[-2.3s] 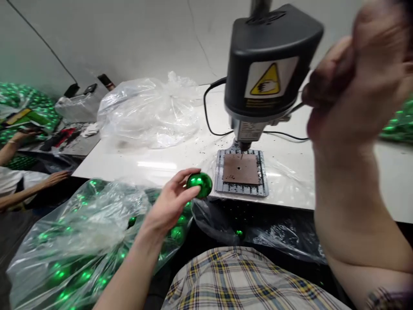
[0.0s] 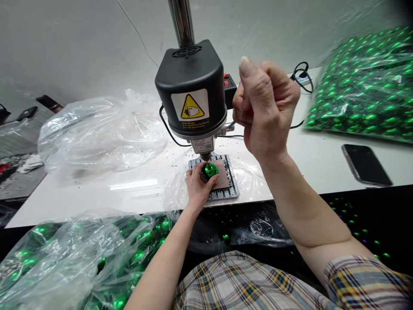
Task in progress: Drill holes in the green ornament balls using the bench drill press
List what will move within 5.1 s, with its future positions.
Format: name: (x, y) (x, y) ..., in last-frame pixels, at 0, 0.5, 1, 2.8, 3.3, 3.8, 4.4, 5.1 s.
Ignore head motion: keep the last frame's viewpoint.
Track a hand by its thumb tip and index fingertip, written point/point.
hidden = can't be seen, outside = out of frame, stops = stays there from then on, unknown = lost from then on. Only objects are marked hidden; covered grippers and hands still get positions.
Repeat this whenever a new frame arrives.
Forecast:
green ornament ball: hidden hidden hidden hidden hidden (149, 233) (199, 174) (206, 173)
drill press feed lever: (234, 121) (231, 131) (233, 136) hidden hidden (224, 130) (234, 122) (234, 121)
left hand: (218, 175)/(209, 163) (218, 176)/(209, 164) (217, 176)/(209, 164) (113, 241)/(113, 244) unknown
right hand: (241, 65)/(252, 109) (240, 123)/(257, 151) (235, 155)/(257, 168) unknown

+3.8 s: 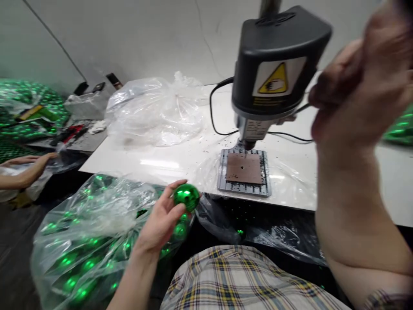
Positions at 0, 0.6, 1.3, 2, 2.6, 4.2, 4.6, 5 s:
green ornament ball: (187, 197) (235, 160) (241, 161) (244, 162) (245, 163) hidden hidden hidden
drill press feed lever: (305, 107) (325, 97) (324, 97) (322, 100) (308, 115) hidden hidden hidden
left hand: (186, 201)/(183, 181) (241, 163)/(229, 155) (246, 166)/(239, 151) (250, 168)/(241, 154) (250, 168)/(241, 155) (163, 198)/(161, 196) unknown
right hand: (399, 4)/(366, 72) (392, 1)/(359, 70) outside/(356, 69) (382, 29)/(349, 99) (320, 124)/(328, 154) unknown

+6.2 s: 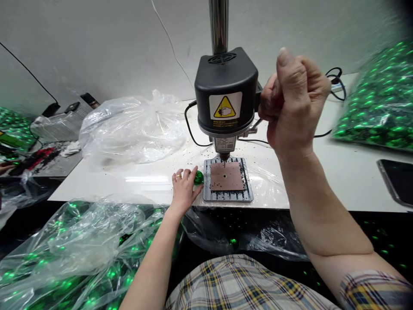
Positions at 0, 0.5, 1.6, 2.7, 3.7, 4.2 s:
green ornament ball: (197, 177) (204, 173) (225, 172) stops
drill press feed lever: (259, 121) (260, 120) (261, 119) (255, 132) (255, 133) (255, 139)
left hand: (199, 182)/(196, 168) (211, 180)/(200, 163) (232, 179)/(227, 164) (230, 177)/(224, 164) (231, 177)/(224, 164) (231, 177)/(221, 167)
right hand: (284, 54)/(283, 96) (286, 49)/(281, 98) (289, 45)/(284, 95) (274, 112)/(274, 150) (270, 127)/(277, 156) (259, 157)/(275, 175)

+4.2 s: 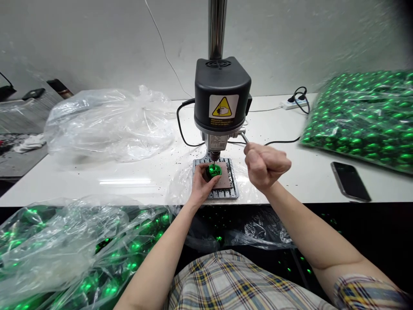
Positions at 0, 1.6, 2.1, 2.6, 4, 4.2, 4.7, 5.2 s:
green ornament ball: hidden hidden hidden hidden (205, 170) (209, 170) (214, 171) (214, 173)
drill press feed lever: (245, 139) hidden hidden (246, 134) (258, 125) (257, 124) (256, 125) (250, 131)
left hand: (220, 176)/(211, 167) (127, 223)/(126, 217) (107, 245)/(105, 246) (188, 246)/(191, 233) (211, 172)/(204, 163) (215, 174)/(207, 163) (220, 177)/(212, 163) (220, 178)/(212, 164)

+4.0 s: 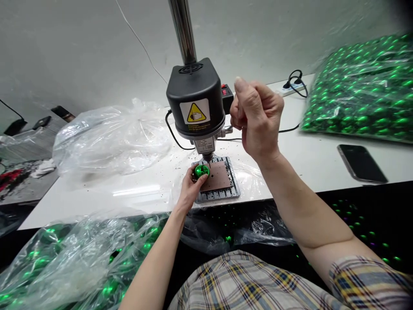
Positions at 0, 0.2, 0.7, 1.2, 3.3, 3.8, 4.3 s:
green ornament ball: (201, 172) (207, 172) (211, 172) (212, 174) hidden hidden hidden
drill press feed lever: (232, 126) (231, 125) (230, 126) (228, 132) hidden hidden (224, 130)
left hand: (207, 175)/(200, 166) (212, 175)/(204, 165) (219, 177)/(208, 165) (219, 178)/(209, 165) (144, 225)/(144, 224) unknown
right hand: (237, 83)/(245, 117) (236, 82)/(245, 116) (234, 90)/(247, 122) (235, 123)/(250, 148) unknown

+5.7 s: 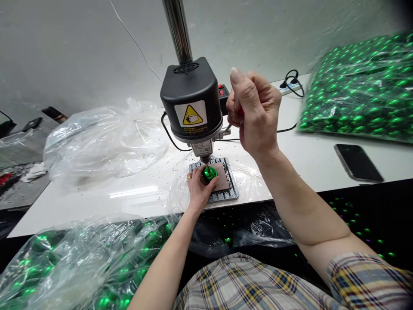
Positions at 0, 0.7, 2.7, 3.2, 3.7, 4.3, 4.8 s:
green ornament ball: hidden hidden hidden hidden (167, 209) (204, 174) (206, 177)
drill press feed lever: (230, 126) (228, 136) hidden hidden (221, 130) (227, 124) (226, 124)
left hand: (217, 177)/(208, 167) (217, 177)/(208, 166) (135, 230)/(134, 230) (104, 265)/(101, 259) (161, 208)/(166, 192) (208, 178)/(200, 167) (213, 179)/(207, 168)
right hand: (231, 74)/(244, 109) (234, 144)/(252, 161) unknown

